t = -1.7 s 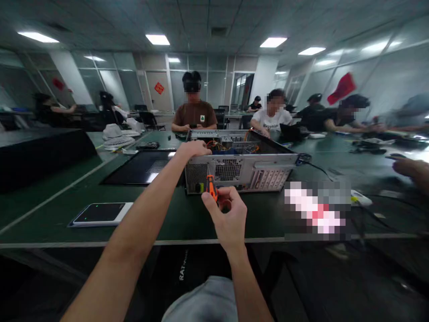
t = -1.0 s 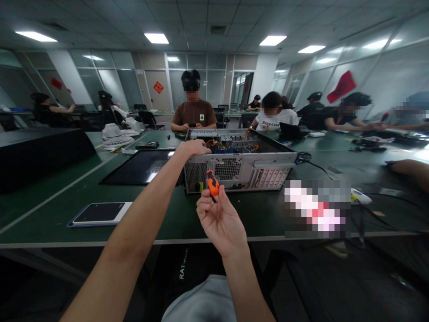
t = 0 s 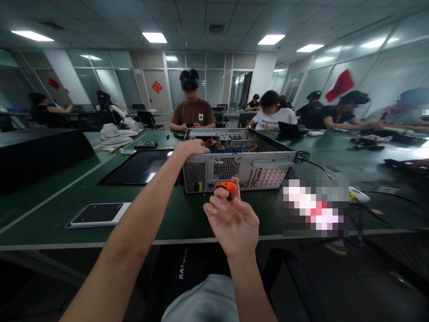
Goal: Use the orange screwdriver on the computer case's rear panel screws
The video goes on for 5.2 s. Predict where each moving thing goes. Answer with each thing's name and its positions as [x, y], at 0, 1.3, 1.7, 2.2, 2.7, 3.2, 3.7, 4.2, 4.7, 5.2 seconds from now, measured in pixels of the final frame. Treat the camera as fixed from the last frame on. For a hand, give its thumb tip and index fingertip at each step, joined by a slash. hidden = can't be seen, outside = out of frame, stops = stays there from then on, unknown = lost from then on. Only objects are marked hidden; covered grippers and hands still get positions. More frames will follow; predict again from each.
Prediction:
orange and black screwdriver: [225, 187] [234, 205] [230, 209] [226, 210] [226, 210] [234, 201] [217, 211] [212, 212] stops
left hand: [209, 151]/[203, 146] [209, 152]/[203, 146] [213, 144]/[216, 139] [241, 202]/[244, 200] [234, 202]/[239, 204] [224, 190]/[228, 185] [206, 179]/[211, 169] [205, 179]/[210, 169] [203, 178]/[208, 169] [203, 175]/[204, 177]
right hand: [234, 198]/[236, 182] [202, 205]/[195, 201] [202, 209]/[187, 213] [204, 211]/[192, 234] [201, 214]/[193, 237] [215, 202]/[208, 226] [195, 219]/[209, 249] [192, 223]/[208, 255] [197, 220]/[213, 251] [205, 216]/[212, 241]

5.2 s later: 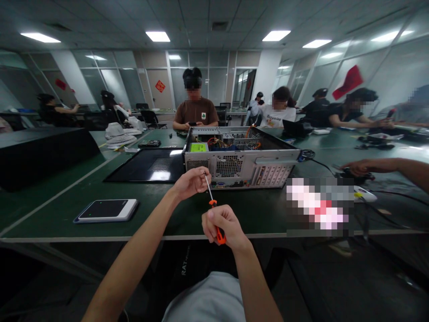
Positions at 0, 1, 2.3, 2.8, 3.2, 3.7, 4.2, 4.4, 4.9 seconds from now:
orange and black screwdriver: [214, 206] [191, 206] [184, 211] stops
left hand: [206, 173]/[206, 174] [184, 180]/[186, 179] [194, 191]/[190, 191] [195, 190]/[190, 190] [195, 191]/[190, 191] [194, 190]/[190, 191] [196, 190]/[191, 192] [195, 189]/[190, 191] [177, 140]/[177, 139]
right hand: [207, 212]/[215, 238] [185, 207]/[184, 208] [170, 234]/[175, 214] [170, 233]/[175, 213] [169, 232]/[175, 214] [168, 233]/[173, 219] [170, 233]/[174, 219] [168, 231]/[173, 215] [169, 232]/[170, 221]

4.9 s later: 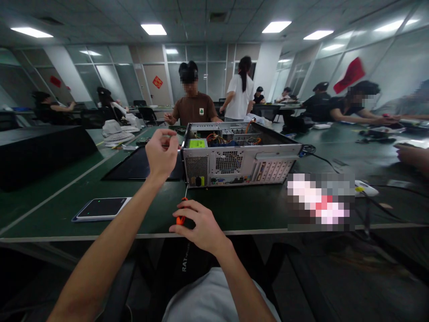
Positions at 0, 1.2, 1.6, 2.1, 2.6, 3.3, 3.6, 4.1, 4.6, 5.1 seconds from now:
orange and black screwdriver: [183, 206] [185, 207] [187, 206] [183, 206] [184, 205] [183, 207] [185, 205] [185, 207] [188, 209] [189, 183]
left hand: [177, 135]/[176, 134] [214, 146]/[206, 139] stops
right hand: [169, 229]/[171, 218] [172, 229]/[178, 214] [175, 220]/[178, 208] [169, 231]/[171, 213] [170, 226]/[176, 213] [170, 231]/[178, 212] [172, 227]/[176, 213] [171, 227]/[177, 211] [177, 218]/[180, 210] [179, 196]/[179, 183]

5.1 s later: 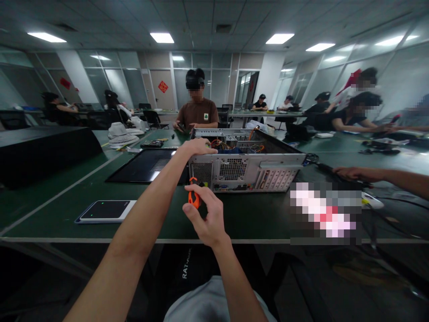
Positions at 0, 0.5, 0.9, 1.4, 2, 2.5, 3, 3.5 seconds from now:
orange and black screwdriver: [194, 191] [194, 187] [193, 186] [188, 187] [189, 186] [187, 186] stops
left hand: [218, 152]/[209, 145] [218, 152]/[210, 144] [218, 152]/[210, 145] [218, 152]/[210, 145] [217, 152]/[210, 146] [217, 152]/[210, 145] [217, 152]/[209, 146] [178, 137]/[196, 143]
right hand: [184, 203]/[184, 190] [183, 197]/[184, 185] [181, 194]/[183, 184] [172, 195]/[177, 183] [172, 193]/[179, 183] [172, 193]/[178, 183] [166, 200]/[182, 187] [175, 199]/[181, 183]

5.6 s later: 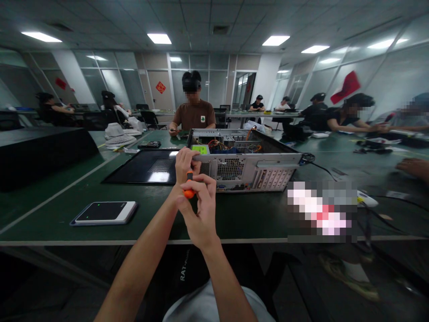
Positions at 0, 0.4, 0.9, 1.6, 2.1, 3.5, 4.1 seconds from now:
orange and black screwdriver: [190, 184] [185, 185] [190, 186] [193, 186] [193, 185] [250, 177] [252, 179]
right hand: [179, 195]/[181, 188] [176, 197]/[181, 184] [178, 197]/[182, 186] [190, 198]/[187, 184] [186, 198]/[190, 182] [265, 192]/[263, 176] [270, 194]/[268, 180]

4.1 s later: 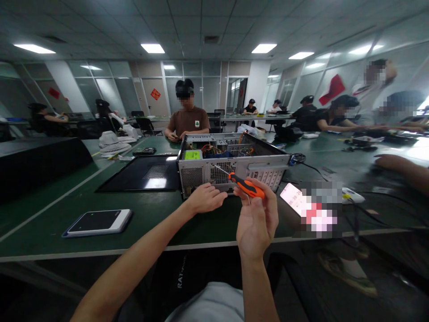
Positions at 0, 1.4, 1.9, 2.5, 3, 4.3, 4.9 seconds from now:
orange and black screwdriver: [239, 182] [204, 219] stops
left hand: [225, 199]/[223, 198] [206, 206]/[195, 204] [207, 208]/[196, 206] [207, 209]/[198, 207] [207, 208]/[199, 207] [206, 200]/[214, 189] [206, 198]/[222, 182]
right hand: [257, 196]/[254, 182] [201, 232]/[198, 227] [199, 234]/[196, 228] [201, 235]/[196, 229] [200, 236]/[196, 229] [197, 237]/[199, 230] [200, 236]/[193, 225]

